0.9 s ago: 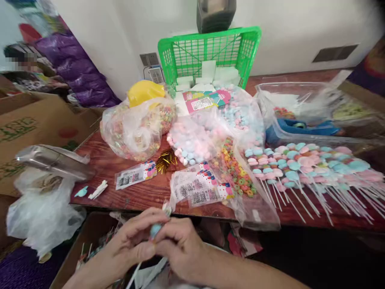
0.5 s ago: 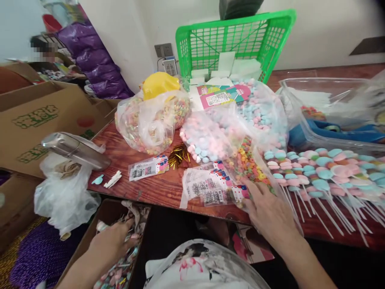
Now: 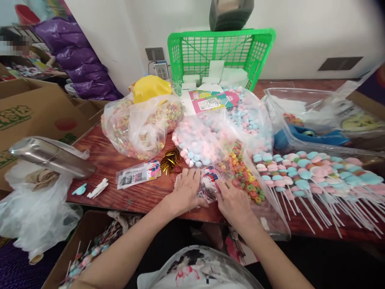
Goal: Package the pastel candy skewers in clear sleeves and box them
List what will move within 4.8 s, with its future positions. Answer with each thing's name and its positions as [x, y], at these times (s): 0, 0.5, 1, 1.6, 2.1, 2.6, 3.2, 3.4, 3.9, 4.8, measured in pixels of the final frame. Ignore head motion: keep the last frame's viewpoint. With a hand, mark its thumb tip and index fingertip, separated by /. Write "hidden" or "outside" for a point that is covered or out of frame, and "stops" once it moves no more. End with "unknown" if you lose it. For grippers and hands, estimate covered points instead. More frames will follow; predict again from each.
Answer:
stack of clear printed sleeves: [203, 185] [206, 197] [206, 197] [203, 200] stops
pastel candy skewer: hidden hidden hidden hidden [253, 207] [246, 211] [245, 212] [239, 214] [232, 212] [217, 219]
clear printed sleeve: hidden hidden hidden hidden [205, 200] [205, 202] [206, 205] [206, 207] [210, 208] [213, 221]
left hand: [209, 205]/[203, 172] [204, 205]/[210, 190] [208, 208]/[215, 201] [208, 208]/[213, 212] [206, 204]/[209, 207] [208, 203]/[203, 208] [209, 208]/[208, 212] [210, 211]/[210, 214] [220, 216]/[227, 203] [232, 235]/[230, 190]
right hand: [221, 190]/[217, 184] [240, 201]/[238, 198] [261, 200]/[257, 194] [291, 190]/[289, 193] [283, 223]/[275, 220] [281, 223]/[270, 219] [286, 223]/[271, 219] [281, 222]/[265, 218] [276, 229]/[261, 221] [242, 212]/[233, 218]

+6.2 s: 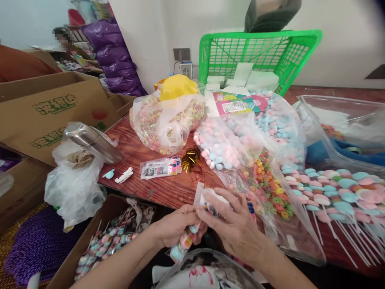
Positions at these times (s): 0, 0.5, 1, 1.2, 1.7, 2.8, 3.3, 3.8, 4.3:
pastel candy skewer: [186, 240] [181, 224] [173, 210] [175, 211] [192, 211] [211, 208] [209, 213] [217, 204] [232, 229]
clear printed sleeve: [186, 240] [181, 224] [173, 210] [175, 211] [192, 211] [211, 208] [209, 213] [217, 204] [232, 229]
gold twist tie: hidden hidden hidden [219, 168] [204, 192] [224, 198] [223, 206] [231, 194] [246, 218]
left hand: [208, 217]/[199, 229] [192, 214]/[195, 220] [182, 190]/[183, 200] [185, 191]/[185, 201] [205, 195]/[203, 207] [224, 201]/[226, 210] [218, 213]/[219, 222] [230, 198]/[226, 211] [252, 221]/[240, 231]
right hand: [217, 217]/[201, 211] [205, 202]/[208, 210] [211, 174]/[210, 177] [220, 170]/[220, 176] [209, 196]/[198, 196] [231, 200]/[227, 204] [238, 208]/[229, 210] [247, 200]/[242, 196] [248, 226]/[248, 230]

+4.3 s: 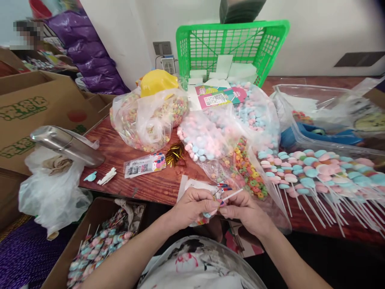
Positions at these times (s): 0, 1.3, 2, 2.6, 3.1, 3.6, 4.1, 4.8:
pastel candy skewer: [206, 214] [214, 203] [198, 174] [132, 233] hidden hidden hidden hidden
clear printed sleeve: [206, 214] [214, 203] [198, 174] [132, 233] hidden hidden hidden hidden
pastel candy skewer: hidden hidden hidden hidden hidden hidden [282, 172] [245, 201]
left hand: [222, 204]/[214, 215] [213, 202]/[232, 185] [190, 181]/[190, 174] [141, 217]/[145, 211] [208, 202]/[213, 196] [208, 200]/[211, 200] [208, 193]/[209, 197] [205, 192]/[201, 195]
right hand: [219, 209]/[221, 213] [223, 208]/[216, 207] [205, 189]/[210, 196] [191, 219]/[191, 223] [276, 186]/[272, 188] [273, 185]/[272, 189] [299, 194]/[297, 195] [275, 214]/[271, 217]

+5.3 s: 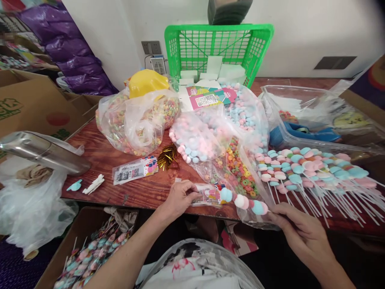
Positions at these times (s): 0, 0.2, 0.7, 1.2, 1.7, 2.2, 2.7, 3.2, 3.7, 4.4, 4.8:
pastel candy skewer: [244, 202] [236, 202] [239, 200] [239, 208] [234, 212] [223, 203] [215, 203] [207, 208] [208, 216] [218, 221] [205, 209]
clear printed sleeve: [202, 193] [202, 194] [202, 195] [202, 194] [203, 197] [201, 197] [202, 203] [205, 208] [207, 217] [218, 221] [205, 209]
left hand: [199, 194]/[196, 196] [199, 195]/[197, 197] [201, 197]/[198, 200] [201, 196]/[199, 198] [202, 197]/[200, 200] [208, 205]/[208, 190] [227, 224]/[216, 207] [230, 226]/[222, 206] [224, 202]/[222, 201] [223, 202]/[218, 207] [208, 184]/[205, 189]
right hand: [273, 216]/[269, 215] [266, 213]/[261, 213] [268, 211]/[265, 217] [272, 226]/[266, 223] [277, 229]/[262, 224] [259, 212]/[246, 210] [251, 208]/[239, 207] [237, 207]/[230, 211] [229, 194]/[226, 198] [222, 186]/[225, 186] [220, 189]/[222, 172]

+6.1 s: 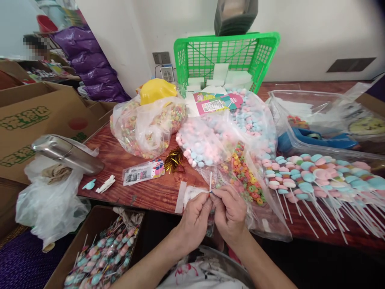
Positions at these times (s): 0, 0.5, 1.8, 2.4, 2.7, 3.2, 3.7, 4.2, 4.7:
pastel candy skewer: [211, 217] [189, 228] [164, 220] [167, 212] [184, 214] [198, 216] [210, 219] [206, 253] [205, 267]
clear printed sleeve: [211, 217] [189, 228] [164, 220] [167, 212] [184, 214] [198, 216] [210, 219] [206, 253] [205, 267]
gold twist tie: hidden hidden hidden [191, 176] [190, 194] [202, 199] [219, 205] [226, 235] [224, 264]
left hand: [213, 200]/[217, 209] [206, 207]/[198, 212] [173, 208]/[173, 219] [175, 194]/[177, 197] [193, 198]/[192, 206] [207, 203]/[205, 216] [223, 210]/[218, 221] [231, 254]/[224, 251] [233, 282]/[229, 283]
right hand: [218, 196]/[208, 195] [215, 204]/[197, 204] [194, 184]/[193, 189] [196, 180]/[188, 181] [201, 197]/[184, 195] [213, 207]/[217, 184] [220, 212]/[220, 214] [239, 248]/[228, 253] [233, 282]/[231, 278]

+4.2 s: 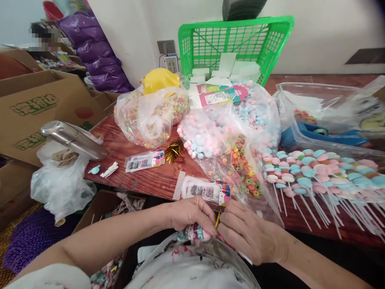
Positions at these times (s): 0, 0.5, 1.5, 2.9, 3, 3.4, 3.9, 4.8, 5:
pastel candy skewer: [197, 234] [195, 245] [208, 194] [137, 218] [133, 219] hidden hidden hidden hidden
clear printed sleeve: [197, 234] [195, 245] [208, 194] [137, 218] [133, 219] hidden hidden hidden hidden
gold twist tie: [218, 220] [214, 245] hidden hidden hidden hidden hidden hidden hidden
pastel candy skewer: hidden hidden hidden hidden hidden hidden [319, 174] [250, 200] [242, 201]
left hand: [220, 236]/[215, 233] [218, 257]/[216, 260] [202, 130]/[222, 134] unknown
right hand: [229, 232]/[218, 235] [220, 260]/[219, 257] [221, 184]/[219, 190] [193, 226]/[191, 226] [212, 210]/[208, 212] [341, 191]/[338, 185] [336, 182]/[334, 189] [278, 222]/[268, 217] [269, 218]/[260, 216]

